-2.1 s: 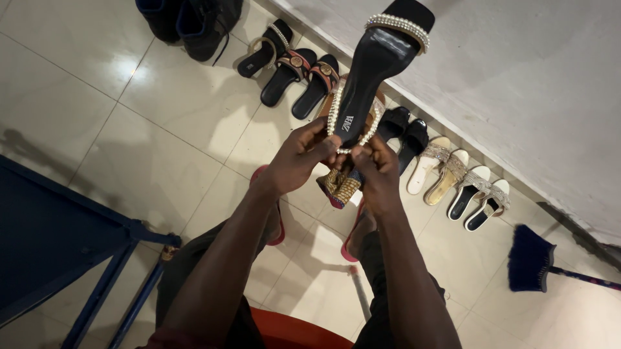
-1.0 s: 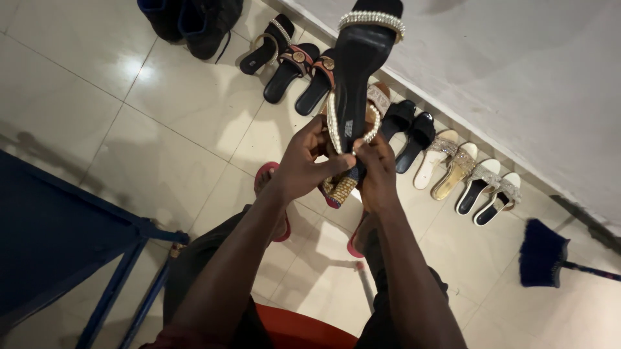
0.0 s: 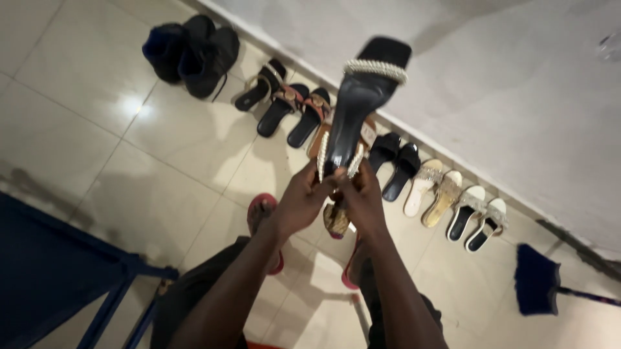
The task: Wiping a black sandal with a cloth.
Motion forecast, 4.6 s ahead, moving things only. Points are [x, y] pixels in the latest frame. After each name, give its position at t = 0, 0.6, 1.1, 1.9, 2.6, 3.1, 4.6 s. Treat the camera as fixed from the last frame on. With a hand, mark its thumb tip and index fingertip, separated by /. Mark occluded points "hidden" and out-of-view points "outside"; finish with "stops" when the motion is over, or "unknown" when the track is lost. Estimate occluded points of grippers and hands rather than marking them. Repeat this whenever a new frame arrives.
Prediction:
black sandal with pearl straps: [359, 107] [356, 98] [365, 101] [354, 95] [320, 107] [302, 103] [308, 129]
gold, blue and red patterned cloth: [337, 218] [334, 213] [335, 204] [324, 201] [316, 223] [311, 225] [339, 198]
left hand: [335, 178]/[338, 165] [323, 173]/[332, 164] [326, 171]/[334, 161] [327, 169]/[323, 150] [319, 155]/[318, 148] [318, 150]/[312, 142] [294, 141]/[298, 161]
right hand: [342, 169]/[339, 162] [335, 174]/[332, 160] [341, 165]/[338, 160] [336, 170]/[336, 157] [319, 179]/[319, 164] [316, 181]/[322, 158] [354, 172]/[351, 169]

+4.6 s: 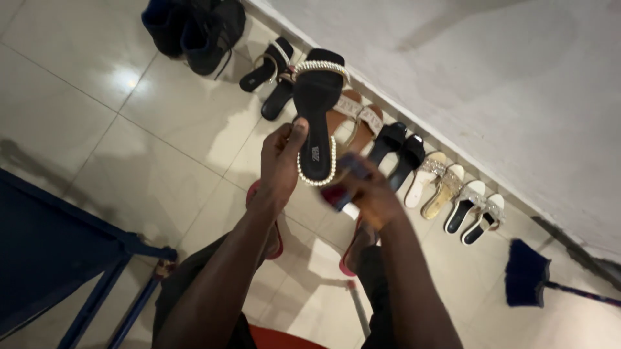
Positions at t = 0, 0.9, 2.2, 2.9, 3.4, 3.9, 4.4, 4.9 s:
black sandal with pearl straps: [317, 111] [371, 149] [375, 173] [393, 166] [390, 163] [384, 146] [271, 116] [273, 107]
gold, blue and red patterned cloth: [342, 186] [353, 183] [378, 201] [384, 199] [392, 196] [377, 187] [358, 195] [325, 202]
left hand: [302, 123]/[303, 146] [332, 176]/[339, 163] [360, 172]/[360, 132] [372, 174]/[386, 145] [369, 171]/[380, 139] [364, 146]/[371, 141] [257, 113]/[268, 107] [263, 115]/[270, 111]
right hand: [360, 161]/[355, 157] [358, 155]/[359, 144] [375, 175]/[363, 166] [415, 169]/[371, 154] [414, 158]/[371, 153] [386, 148]/[374, 145] [344, 180]/[340, 164] [317, 178]/[326, 177]

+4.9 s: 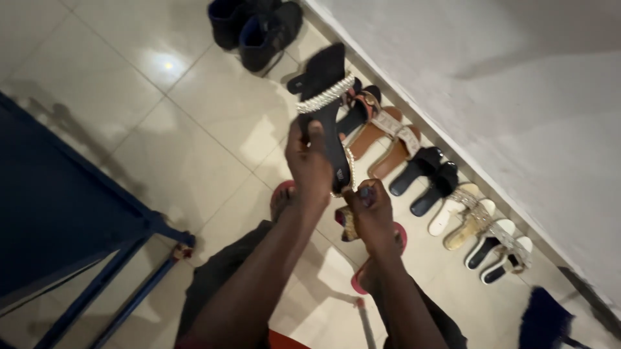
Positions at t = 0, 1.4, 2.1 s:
black sandal with pearl straps: [324, 114] [332, 138] [311, 75]
gold, blue and red patterned cloth: [351, 218] [348, 194] [298, 109]
left hand: [316, 122]/[322, 118] [318, 152]/[290, 141] [246, 146]/[248, 143]
right hand: [348, 193]/[357, 193] [342, 170]/[337, 166] [305, 86]/[306, 83]

